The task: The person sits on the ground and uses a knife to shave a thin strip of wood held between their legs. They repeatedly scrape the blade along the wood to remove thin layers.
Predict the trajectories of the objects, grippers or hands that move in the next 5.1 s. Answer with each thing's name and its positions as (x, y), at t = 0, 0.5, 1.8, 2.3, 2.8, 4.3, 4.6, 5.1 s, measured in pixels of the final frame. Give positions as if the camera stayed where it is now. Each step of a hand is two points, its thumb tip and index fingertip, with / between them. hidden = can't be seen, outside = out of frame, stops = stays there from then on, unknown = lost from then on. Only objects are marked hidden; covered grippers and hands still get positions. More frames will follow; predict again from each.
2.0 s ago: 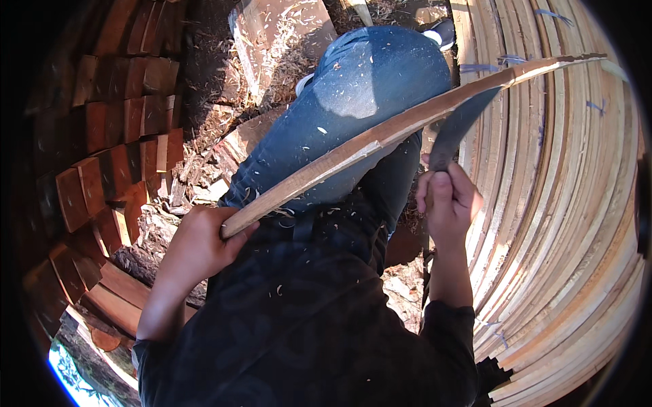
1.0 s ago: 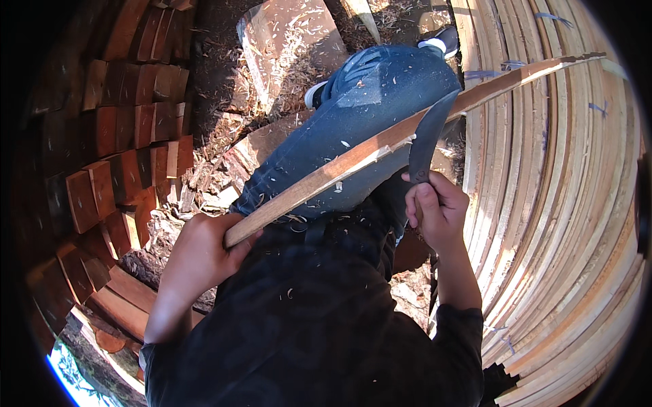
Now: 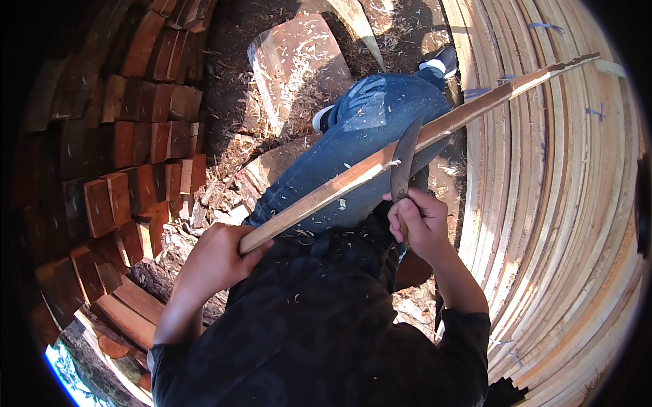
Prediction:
long wooden strip: (385, 160) (390, 155) (389, 166) (385, 170) (391, 154) (391, 171) (402, 166) (394, 171)
curved knife: (400, 171) (373, 185) (416, 171) (409, 167) (416, 163) (421, 172) (382, 197) (425, 172)
left hand: (267, 247)/(258, 243) (270, 245)/(255, 246) (264, 247)/(253, 245) (261, 249)/(253, 245) (270, 253)/(257, 257) (263, 252)/(255, 248) stops
right hand: (416, 188)/(402, 185) (387, 212)/(375, 205) (418, 198)/(407, 184) (412, 205)/(403, 189) (416, 190)/(405, 177) (417, 200)/(405, 190) (398, 218)/(389, 200) (424, 199)/(411, 188)

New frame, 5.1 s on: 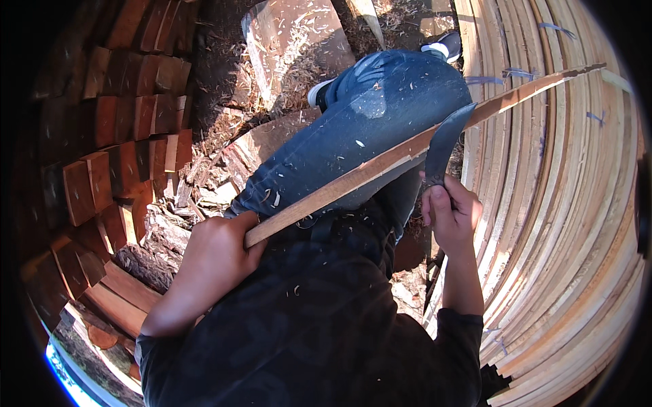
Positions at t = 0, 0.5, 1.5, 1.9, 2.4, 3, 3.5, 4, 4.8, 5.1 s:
long wooden strip: (405, 152) (391, 159) (401, 148) (403, 145) (405, 144) (403, 141) (401, 137) (409, 126) (407, 134) (403, 141)
curved knife: (438, 156) (408, 169) (430, 156) (485, 146) (439, 145) (450, 147) (434, 151) (497, 138) (496, 138) (427, 153)
left hand: (260, 235)/(250, 232) (262, 235)/(252, 230) (260, 236)/(252, 231) (264, 231)/(255, 229) (265, 228)/(255, 226) (264, 230)/(254, 229) (268, 230)/(256, 231) (271, 228)/(249, 236) (268, 229)/(255, 231) (264, 232)/(252, 230)
right hand: (436, 185)/(422, 171) (416, 199)/(401, 183) (422, 187)/(409, 174) (465, 168)/(454, 157) (434, 171)/(427, 160) (444, 172)/(434, 159) (447, 171)/(432, 156) (482, 161)/(468, 148) (487, 166)/(467, 149) (433, 178)/(420, 163)

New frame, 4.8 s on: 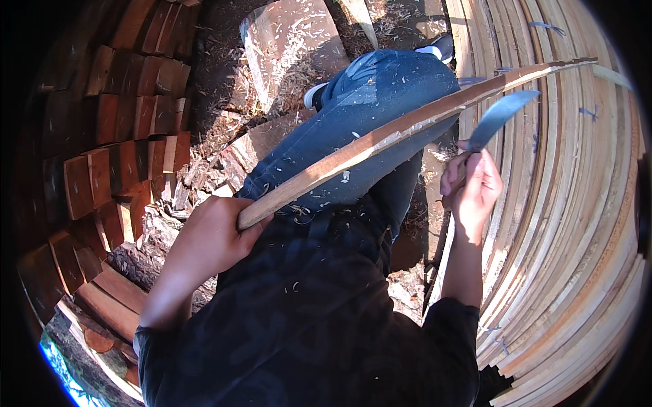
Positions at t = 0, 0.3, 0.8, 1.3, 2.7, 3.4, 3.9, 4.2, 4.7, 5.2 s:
long wooden strip: (399, 128) (396, 134) (387, 143) (395, 140) (394, 139) (409, 107) (404, 108) (398, 110) (439, 114) (439, 114)
curved knife: (486, 128) (420, 145) (406, 157) (427, 148) (357, 189) (439, 159) (452, 166) (433, 168) (414, 185) (437, 175)
small wood shaving: hidden hidden hidden hidden hidden hidden hidden (429, 156) (379, 182) hidden
left hand: (266, 221)/(252, 224) (261, 224)/(250, 223) (262, 219)/(252, 218) (259, 227)/(251, 224) (261, 223)/(252, 221) (264, 219)/(239, 224) (263, 224)/(249, 213) (259, 221)/(253, 175) (385, 216)/(383, 180) (200, 67)/(201, 31)
right hand: (478, 156)/(458, 141) (427, 169)/(413, 157) (423, 176)/(419, 155) (430, 173)/(419, 154) (399, 189)/(390, 176) (429, 184)/(427, 166) (432, 191)/(423, 187) (412, 194)/(412, 182) (383, 227)/(384, 205) (410, 212)/(409, 190)

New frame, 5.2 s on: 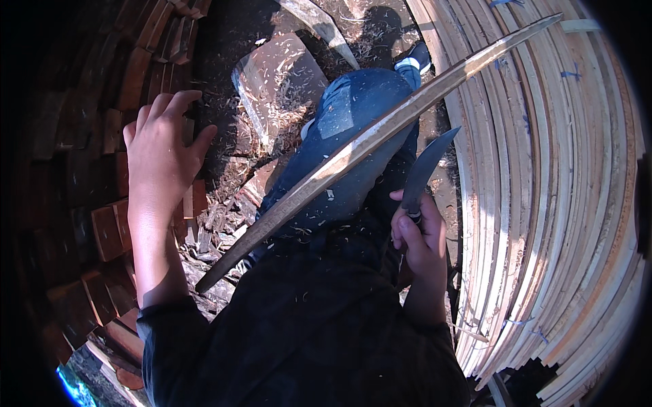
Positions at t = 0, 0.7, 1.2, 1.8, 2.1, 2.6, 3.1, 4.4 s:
long wooden strip: (362, 143) (380, 147) (379, 149) (384, 141) (374, 153) (379, 143) (370, 154) (359, 158)
curved knife: (417, 180) (356, 183) (367, 179) (383, 155) (504, 135) (372, 156) (423, 142) (397, 151)
left hand: (200, 127)/(195, 97) (288, 250)/(280, 249) (285, 242)/(276, 243) (276, 243)/(270, 247) (270, 248)/(263, 254) (270, 239)/(263, 245) (262, 238)/(265, 262) (269, 237)/(256, 246)
right hand: (398, 219)/(394, 199) (375, 213)/(385, 191) (389, 199)/(398, 183) (394, 181)/(407, 165) (492, 161)/(492, 160) (386, 182)/(397, 169) (402, 176)/(421, 165) (404, 171)/(423, 164)

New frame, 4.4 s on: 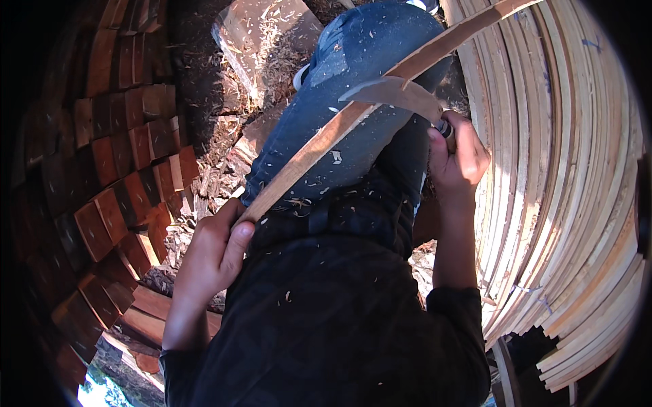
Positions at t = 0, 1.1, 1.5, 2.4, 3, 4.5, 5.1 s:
long wooden strip: (365, 106) (370, 101) (369, 93) (361, 101) (348, 96) (368, 83) (359, 88)
curved knife: (413, 97) (415, 99) (508, 88) (506, 96) (381, 88) (373, 105) (432, 64)
left hand: (255, 219)/(243, 227) (256, 216)/(247, 224) (253, 217)/(245, 226) (251, 221)/(243, 232) (242, 213)/(234, 226) stops
right hand: (422, 122)/(445, 114) (413, 143)/(416, 144) (480, 120)/(472, 128) (465, 122)/(461, 132) (393, 141)/(402, 141) (385, 142)/(415, 142) (421, 98)/(443, 115)

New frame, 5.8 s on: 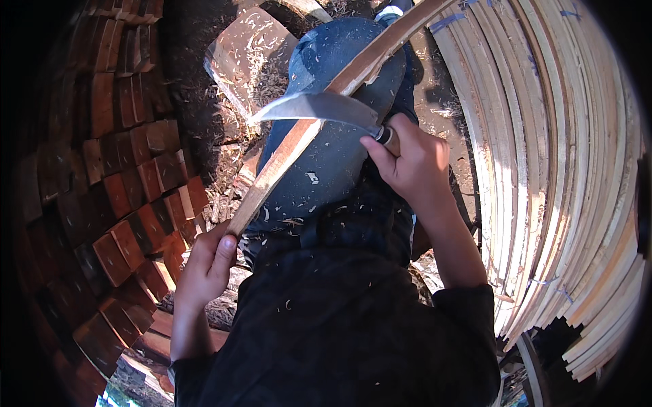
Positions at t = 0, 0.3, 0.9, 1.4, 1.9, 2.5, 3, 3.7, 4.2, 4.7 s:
long wooden strip: (338, 89) (335, 81) (339, 91) (340, 92) (351, 80) (343, 99) (340, 93) (341, 92) (340, 92) (336, 95)
curved knife: (346, 110) (348, 103) (393, 69) (388, 78) (345, 100) (453, 46) (407, 58) (404, 59) (415, 53) (413, 52)
right hand: (362, 137)/(393, 134) (366, 131)/(397, 130) (412, 116)/(401, 133) (389, 127)/(391, 142) (374, 145)/(390, 163) (436, 82)/(437, 98) (412, 107)/(422, 134) (399, 107)/(403, 122) (411, 91)/(422, 105) (415, 92)/(425, 126)

